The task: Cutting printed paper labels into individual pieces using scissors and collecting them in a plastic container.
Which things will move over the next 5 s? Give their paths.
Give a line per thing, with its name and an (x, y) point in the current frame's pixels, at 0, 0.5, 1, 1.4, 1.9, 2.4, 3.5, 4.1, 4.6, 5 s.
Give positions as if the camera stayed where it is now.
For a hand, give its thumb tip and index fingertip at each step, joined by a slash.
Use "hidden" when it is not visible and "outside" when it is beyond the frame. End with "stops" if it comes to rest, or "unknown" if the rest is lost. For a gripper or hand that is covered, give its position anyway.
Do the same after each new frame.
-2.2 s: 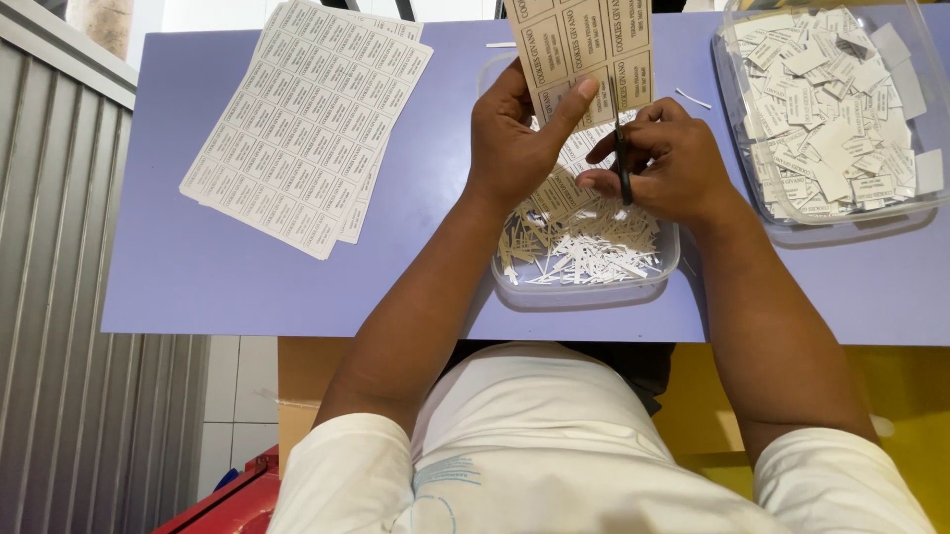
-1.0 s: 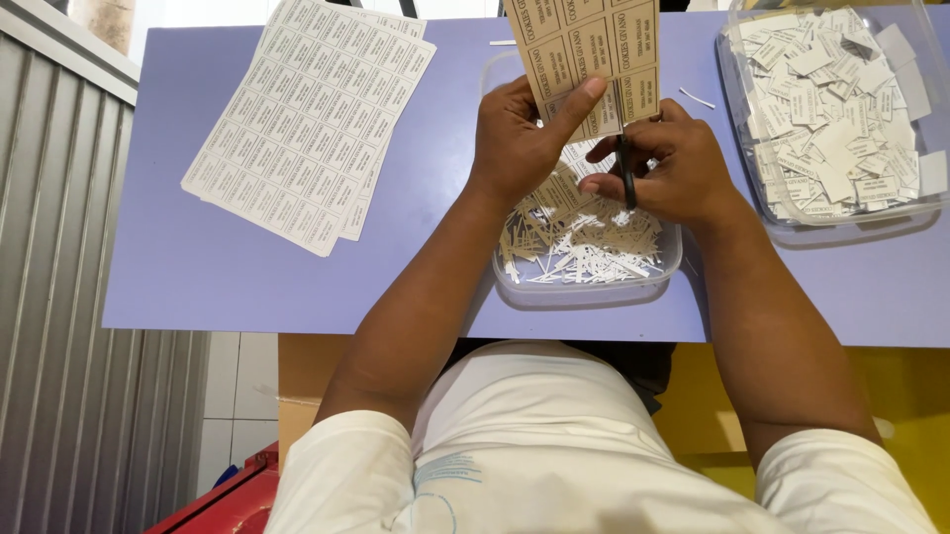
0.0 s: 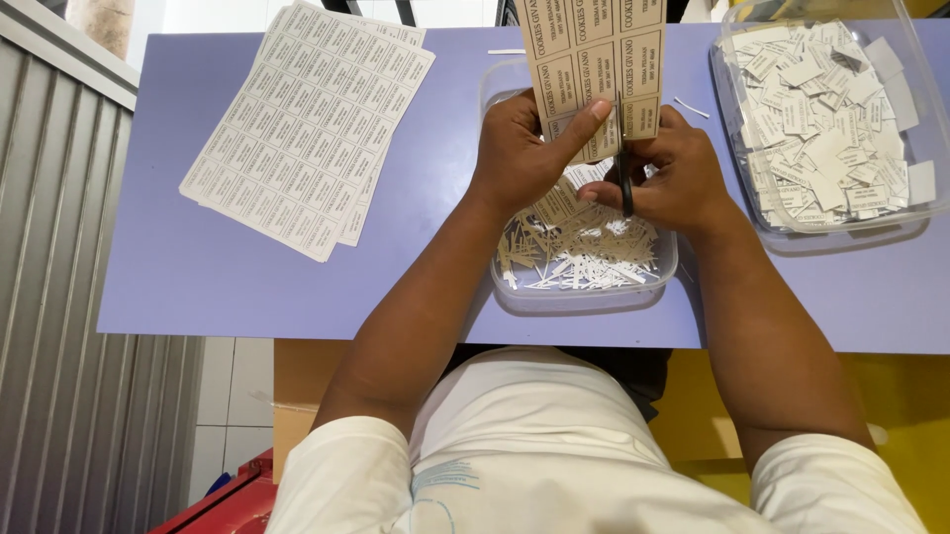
printed label sheet: (597, 71) (596, 77) (591, 73) (590, 71) (590, 71) (592, 71) (597, 78) (595, 79) (595, 83) (608, 88)
left hand: (603, 111)/(602, 103) (593, 101)/(591, 83) (599, 105)/(599, 93) (601, 105)/(602, 91) (602, 105)/(603, 97) (603, 108)/(603, 94) (606, 113)/(606, 99) (603, 112)/(606, 100) (604, 112)/(604, 101) (611, 124)/(614, 106)
right hand: (586, 199)/(621, 181) (585, 198)/(607, 169) (584, 201)/(614, 179) (584, 202)/(604, 170) (585, 202)/(598, 162) (584, 197)/(615, 100) (583, 194)/(610, 100) (588, 197)/(602, 133) (586, 194)/(614, 172) (587, 191)/(600, 151)

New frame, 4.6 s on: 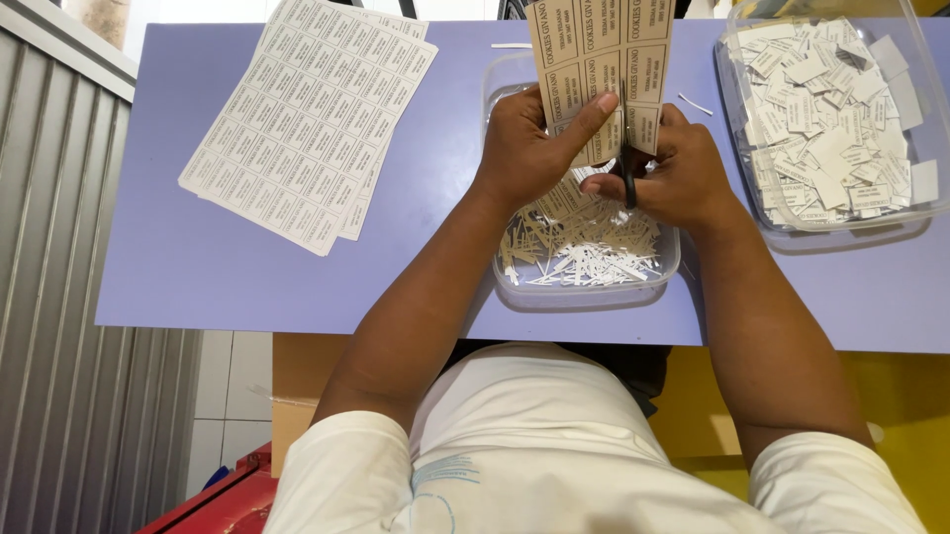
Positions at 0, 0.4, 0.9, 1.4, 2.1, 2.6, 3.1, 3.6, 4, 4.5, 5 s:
black-handled scissors: (625, 153) (632, 153) (625, 146) (628, 150) (629, 150) (632, 145) (633, 143) (639, 140) stops
printed label sheet: (601, 77) (614, 82) (602, 84) (606, 94) (608, 100) (612, 104) (615, 109) (617, 118) (618, 126) stops
left hand: (610, 107)/(609, 96) (616, 119)/(619, 101) (606, 103)/(606, 99) (607, 102)/(605, 96) (610, 106)/(607, 97) (612, 113)/(612, 101) (616, 119)/(615, 106) (622, 129)/(622, 117) (624, 138)/(622, 137) (625, 144)/(617, 154) (623, 144)/(614, 158)
right hand: (589, 190)/(617, 168) (591, 187)/(604, 147) (590, 189)/(608, 160) (591, 192)/(608, 130) stops

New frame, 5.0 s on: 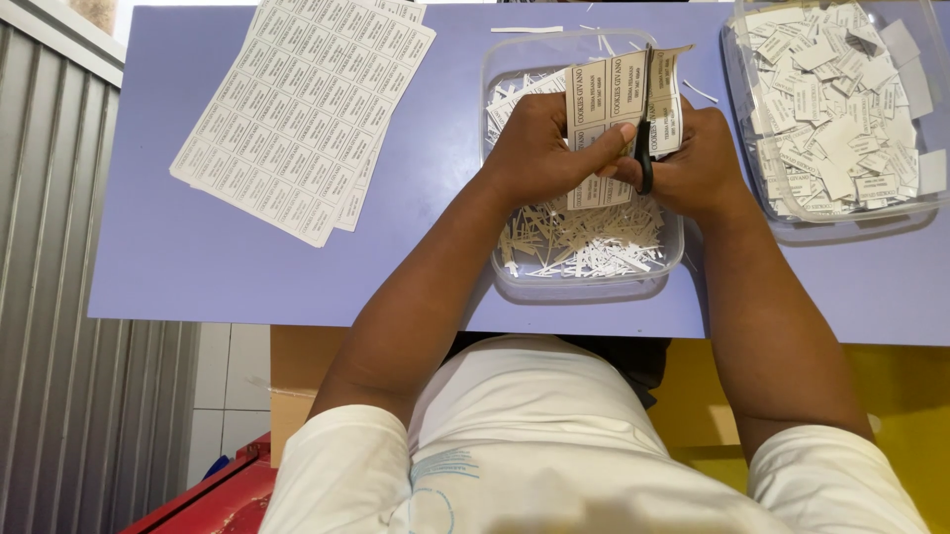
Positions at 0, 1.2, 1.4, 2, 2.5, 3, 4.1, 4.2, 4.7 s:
black-handled scissors: (644, 125) (621, 139) (622, 139) (621, 137) (616, 140) (621, 155) (653, 190) (660, 181) (683, 105)
printed label sheet: (617, 119) (594, 137) (592, 138) (587, 137) (571, 131) (552, 115) (504, 79) (499, 74) (508, 83)
strip of printed labels: hidden hidden hidden hidden (628, 82) (628, 101) (631, 145) stops
left hand: (627, 132)/(617, 147) (615, 82)/(616, 77) (615, 83)/(615, 80) (613, 81)/(612, 79) (590, 60)/(590, 62) (539, 29)/(542, 23) (455, 5)/(466, 13) (442, 2)/(455, 12) (441, 11)/(456, 22)
right hand: (602, 168)/(613, 115) (588, 184)/(607, 133) (588, 183)/(608, 126) (590, 182)/(606, 141) (590, 183)/(602, 149) (598, 207)/(667, 184) (662, 239)/(643, 113) (663, 233)/(650, 110) (652, 183)/(656, 95)

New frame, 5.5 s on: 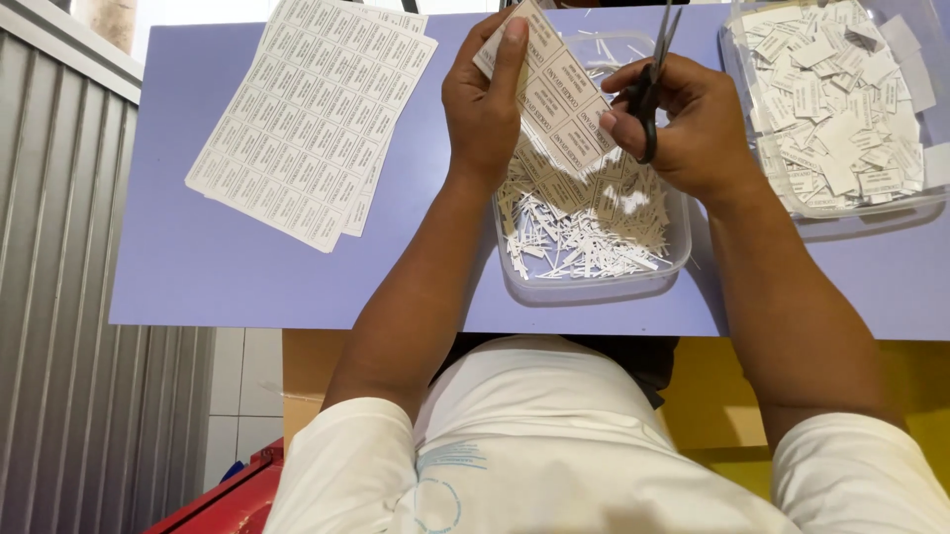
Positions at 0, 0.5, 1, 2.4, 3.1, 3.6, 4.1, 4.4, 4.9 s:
black-handled scissors: (652, 79) (705, 70) (640, 119) (624, 140) (625, 140) (629, 138) (630, 136) (631, 137) (634, 146)
printed label sheet: (549, 89) (599, 55) (566, 32) (595, 44) (596, 51) (604, 56) (610, 58) (604, 58) (600, 67)
left hand: (517, 32)/(535, 22) (592, 83)/(593, 64) (537, 43)/(537, 16) (569, 61)/(560, 28) (571, 66)/(565, 33) (581, 72)/(576, 44) (588, 78)/(585, 55) (584, 75)/(588, 67) (584, 79)/(578, 100)
right hand: (599, 118)/(610, 88) (641, 94)/(656, 69) (597, 163)/(611, 126) (598, 197)/(600, 158) (599, 192)/(605, 159) stops

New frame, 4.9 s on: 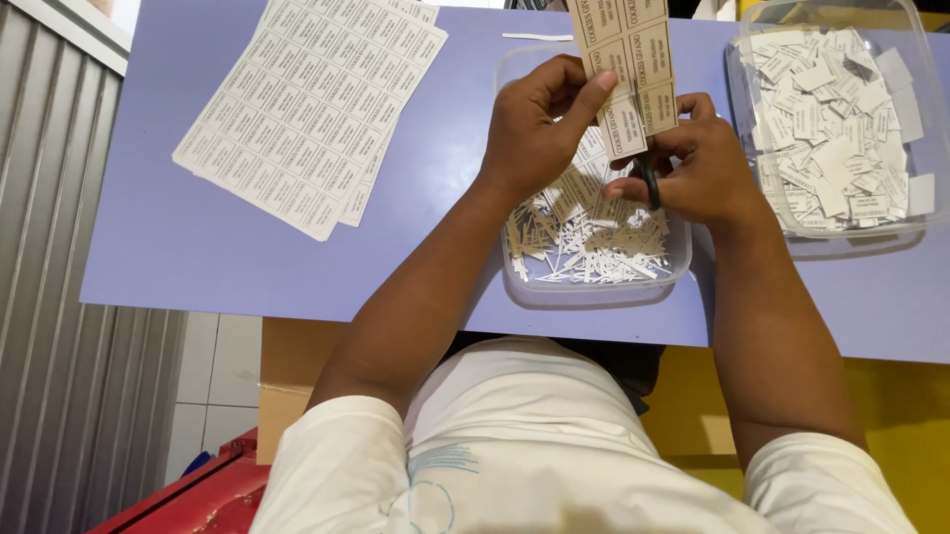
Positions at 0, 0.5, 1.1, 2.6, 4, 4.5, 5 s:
printed label sheet: (626, 71) (633, 69) (636, 74) (641, 81) (639, 96) (643, 97) (641, 104)
left hand: (609, 82)/(600, 104) (611, 78)/(602, 100) (620, 86)/(604, 109) (627, 92)/(618, 110) (629, 101)/(593, 130) (633, 107)/(598, 133) (636, 117)/(594, 140)
right hand: (611, 196)/(620, 163) (609, 196)/(617, 161) (610, 191)/(627, 117) (612, 193)/(648, 178) (610, 196)/(655, 183) (613, 190)/(635, 167) (614, 190)/(632, 163)

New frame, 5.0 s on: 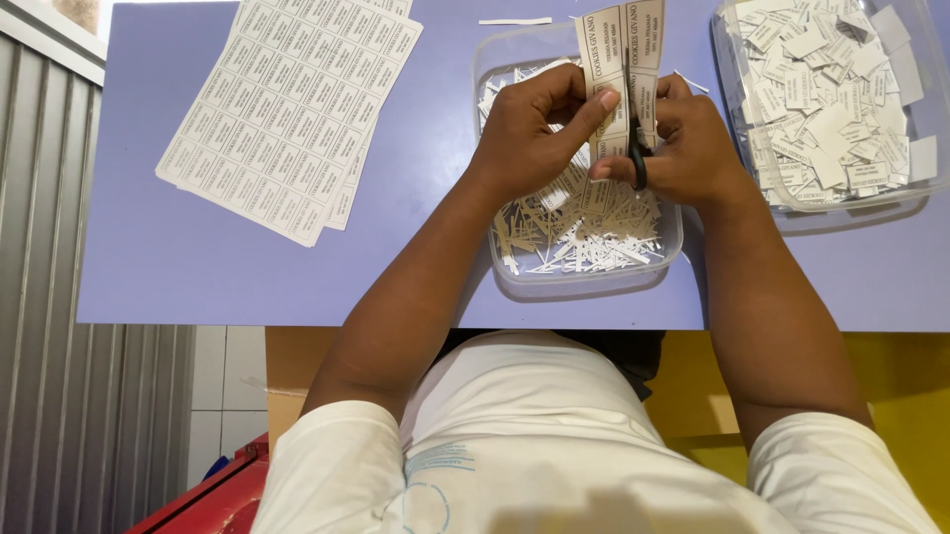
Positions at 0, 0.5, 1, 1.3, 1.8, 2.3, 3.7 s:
black-handled scissors: (632, 126) (631, 131) (634, 128) (635, 125) (634, 118) (608, 126) (640, 53)
printed label sheet: (615, 86) (611, 92) (612, 100) (610, 111) (608, 121) (530, 66) (600, 148)
strip of printed labels: hidden hidden hidden hidden (698, 68) (650, 87) (638, 119)
left hand: (611, 100)/(569, 127) (604, 88)/(568, 120) (610, 97)/(565, 126) (611, 102)/(570, 128) (614, 109)/(576, 134) (515, 25)/(520, 44) (616, 119)/(591, 143)
right hand: (597, 176)/(615, 147) (596, 184)/(607, 149) (596, 177)/(606, 146) (597, 175)/(633, 160) (598, 164)/(649, 129) (582, 180)/(618, 138) (651, 91)/(677, 31)

